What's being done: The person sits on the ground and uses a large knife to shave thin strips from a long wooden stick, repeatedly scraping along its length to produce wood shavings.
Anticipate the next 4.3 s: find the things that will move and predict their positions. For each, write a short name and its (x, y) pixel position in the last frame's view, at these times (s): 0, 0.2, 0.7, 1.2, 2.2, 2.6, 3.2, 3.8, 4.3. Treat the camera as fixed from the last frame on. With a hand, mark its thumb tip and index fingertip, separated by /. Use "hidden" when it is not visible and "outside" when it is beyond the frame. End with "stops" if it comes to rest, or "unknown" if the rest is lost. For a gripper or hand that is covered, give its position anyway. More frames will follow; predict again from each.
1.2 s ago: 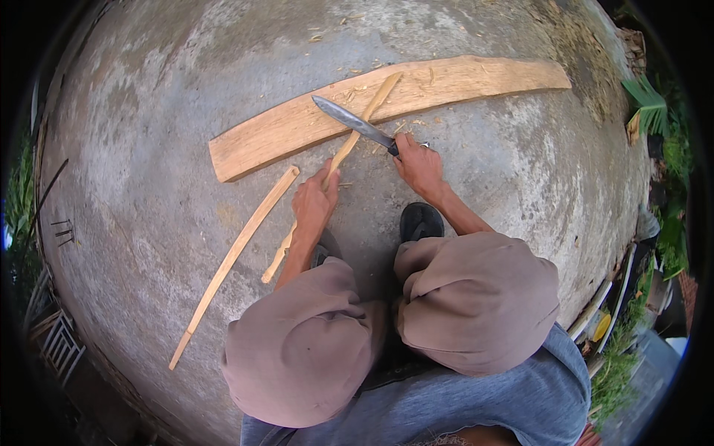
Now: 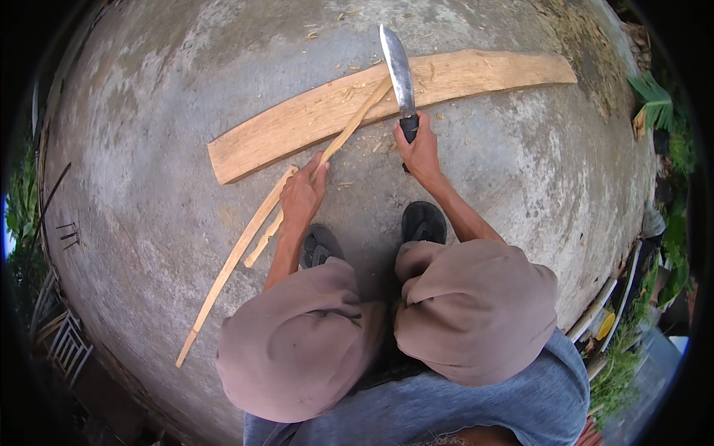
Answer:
large knife with black handle: (405, 100) (392, 104) (383, 113) (380, 117) (359, 130) (383, 122) (398, 124) (390, 125) (385, 123)
thin carved wooden stick: (321, 161) (322, 161) (322, 161) (324, 162) (325, 166) (331, 164) (305, 163) stops
left hand: (326, 166)/(318, 156) (326, 165)/(319, 155) (327, 164)/(320, 158) (328, 164)/(323, 156) (335, 166)/(327, 157) (340, 165)/(331, 156) (310, 171)/(301, 155) (308, 166)/(304, 153) (306, 164)/(305, 159)
right hand: (392, 131)/(406, 121) (390, 133)/(403, 122) (388, 141)/(400, 128) (387, 147)/(399, 134) (384, 149)/(393, 134) (393, 144)/(401, 131) (397, 135)/(399, 150) (386, 138)/(390, 159) (385, 132)/(387, 153)

